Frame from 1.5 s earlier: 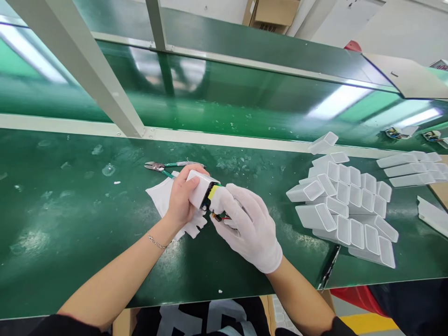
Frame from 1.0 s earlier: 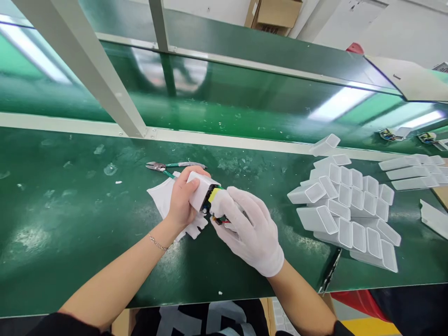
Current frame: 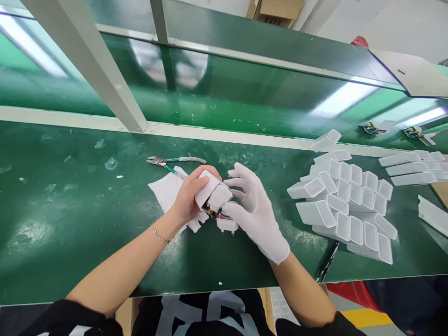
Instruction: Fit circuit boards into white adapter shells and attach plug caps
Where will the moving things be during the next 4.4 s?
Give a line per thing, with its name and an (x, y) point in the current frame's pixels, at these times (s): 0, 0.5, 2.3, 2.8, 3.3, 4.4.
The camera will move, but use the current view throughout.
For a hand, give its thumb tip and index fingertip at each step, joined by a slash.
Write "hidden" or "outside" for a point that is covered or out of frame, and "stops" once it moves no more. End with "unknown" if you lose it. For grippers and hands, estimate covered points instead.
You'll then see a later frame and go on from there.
white adapter shell: (206, 189) (212, 196) (223, 232) (215, 212) (227, 209) (232, 215)
circuit board with plug cap: (218, 199) (221, 206) (222, 236) (220, 216) (227, 213) (231, 222)
left hand: (213, 177)/(215, 179) (221, 186)/(213, 183) (220, 240)/(230, 218) (225, 217)/(234, 197) (227, 226)/(234, 196) (227, 231)/(240, 204)
right hand: (223, 206)/(228, 170) (220, 205)/(214, 176) (271, 156)/(240, 167) (230, 192)/(211, 182) (225, 191)/(207, 182) (221, 223)/(208, 188)

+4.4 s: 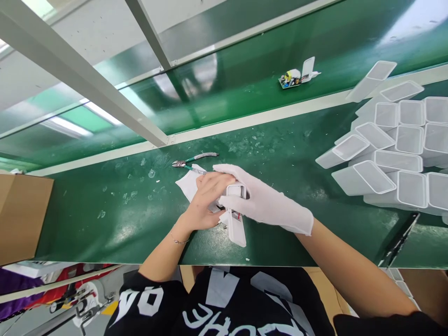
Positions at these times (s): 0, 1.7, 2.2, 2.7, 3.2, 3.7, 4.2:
white adapter shell: (234, 193) (214, 171) (215, 168) (229, 187) stops
circuit board with plug cap: (234, 199) (214, 175) (216, 171) (233, 190) (225, 190) (232, 189) (234, 191)
circuit board with plug cap: (291, 79) (232, 93) (238, 136) (244, 145) stops
left hand: (235, 208)/(238, 182) (224, 184)/(215, 160) (223, 179)/(212, 159) (236, 196)/(233, 177) (235, 205)/(219, 176) (234, 194)/(223, 175) (235, 197)/(228, 177)
right hand: (222, 200)/(210, 174) (241, 93)/(245, 92) (240, 112)/(246, 119) (226, 174)/(214, 168) (245, 161)/(223, 160) (240, 189)/(240, 193) (243, 185)/(244, 192)

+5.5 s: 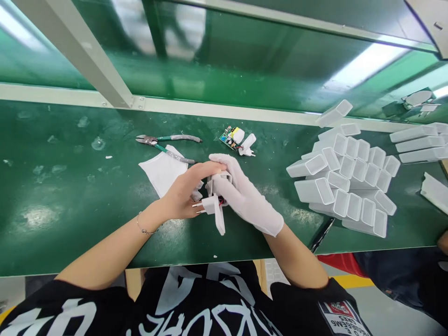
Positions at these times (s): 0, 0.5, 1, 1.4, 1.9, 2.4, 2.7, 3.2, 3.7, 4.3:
white adapter shell: (218, 184) (216, 182) (216, 179) (194, 163) (193, 158) (196, 49) (232, 54) stops
circuit board with plug cap: (218, 190) (217, 187) (213, 178) (206, 153) (194, 109) (176, 44) (193, 50) (193, 50) hidden hidden
white adapter shell: (335, 113) (335, 113) (335, 113) (335, 113) (335, 113) (335, 113) (335, 113) (335, 113) (357, 85) (193, 151)
left hand: (220, 206)/(225, 173) (219, 204)/(222, 168) (218, 201)/(214, 164) (174, 142)/(208, 152) (174, 143)/(209, 158) (185, 82)/(158, 62) (179, 65)/(133, 45) (309, 120)/(324, 103) (352, 90)/(350, 92) (199, 166)/(196, 136)
right hand: (215, 175)/(210, 160) (235, 158)/(212, 153) (243, 158)/(222, 138) (253, 157)/(221, 140) (268, 154)/(230, 147) (227, 147)/(234, 129) (230, 140)/(236, 129) unknown

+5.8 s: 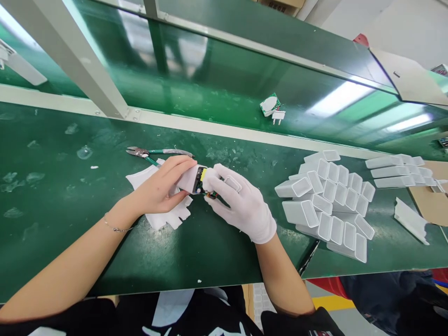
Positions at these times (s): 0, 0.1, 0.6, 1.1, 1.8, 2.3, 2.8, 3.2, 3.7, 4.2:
circuit board with plug cap: (205, 181) (205, 180) (204, 181) (201, 187) (205, 186) (205, 186) (209, 184) (208, 182) (212, 197) (206, 203)
white adapter shell: (188, 177) (188, 178) (180, 177) (175, 184) (178, 171) (177, 168) (177, 165) (175, 171) (189, 198) (188, 199)
circuit board with plug cap: (270, 106) (270, 106) (270, 106) (270, 106) (218, 96) (207, 127) (217, 148) stops
left hand: (188, 192)/(200, 164) (189, 192)/(200, 162) (196, 195)/(191, 161) (193, 202)/(190, 174) (185, 180)/(185, 158) (185, 178)/(186, 157) (183, 179)/(178, 142) (184, 182)/(181, 146) (198, 212)/(202, 178) (195, 223)/(205, 181)
right hand: (212, 192)/(202, 184) (214, 191)/(205, 180) (209, 196)/(214, 176) (204, 202)/(207, 183) (220, 105)/(236, 99) (217, 134)/(212, 125) (211, 199)/(206, 167) (207, 195)/(216, 155) (218, 214)/(230, 186) (212, 213)/(209, 220)

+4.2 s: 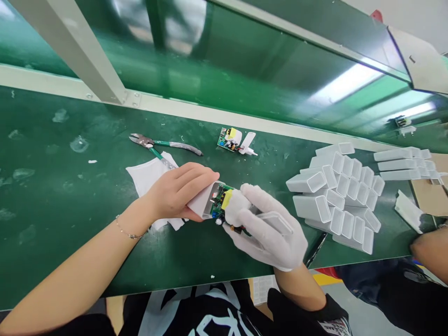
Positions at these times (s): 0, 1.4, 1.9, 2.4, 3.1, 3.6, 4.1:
right hand: (231, 214)/(230, 223) (234, 210)/(225, 227) (232, 213)/(224, 224) (231, 221)/(226, 230) (229, 217)/(223, 214) (226, 218)/(217, 214) (227, 220)/(221, 226)

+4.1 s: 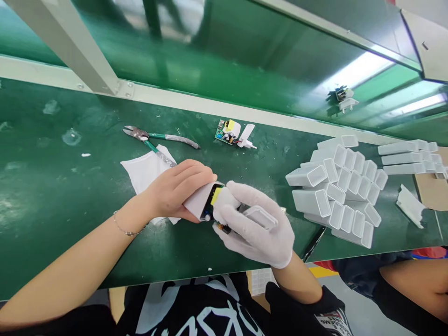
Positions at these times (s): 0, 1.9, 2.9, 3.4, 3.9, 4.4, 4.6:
circuit board with plug cap: (219, 203) (219, 204) (219, 206) (218, 207) (219, 213) (217, 215) (201, 190)
white adapter shell: (200, 200) (200, 200) (200, 202) (201, 204) (202, 210) (206, 211) (197, 188)
left hand: (211, 226)/(223, 181) (212, 222)/(222, 182) (211, 227)/(224, 186) (212, 228)/(224, 186) (214, 234)/(224, 194) (211, 220)/(223, 199) (212, 208)/(207, 173)
right hand: (223, 215)/(217, 220) (217, 217)/(210, 226) (221, 216)/(220, 235) (219, 217)/(218, 234) (264, 193)/(256, 153) (209, 221)/(205, 174) (244, 117)/(234, 108)

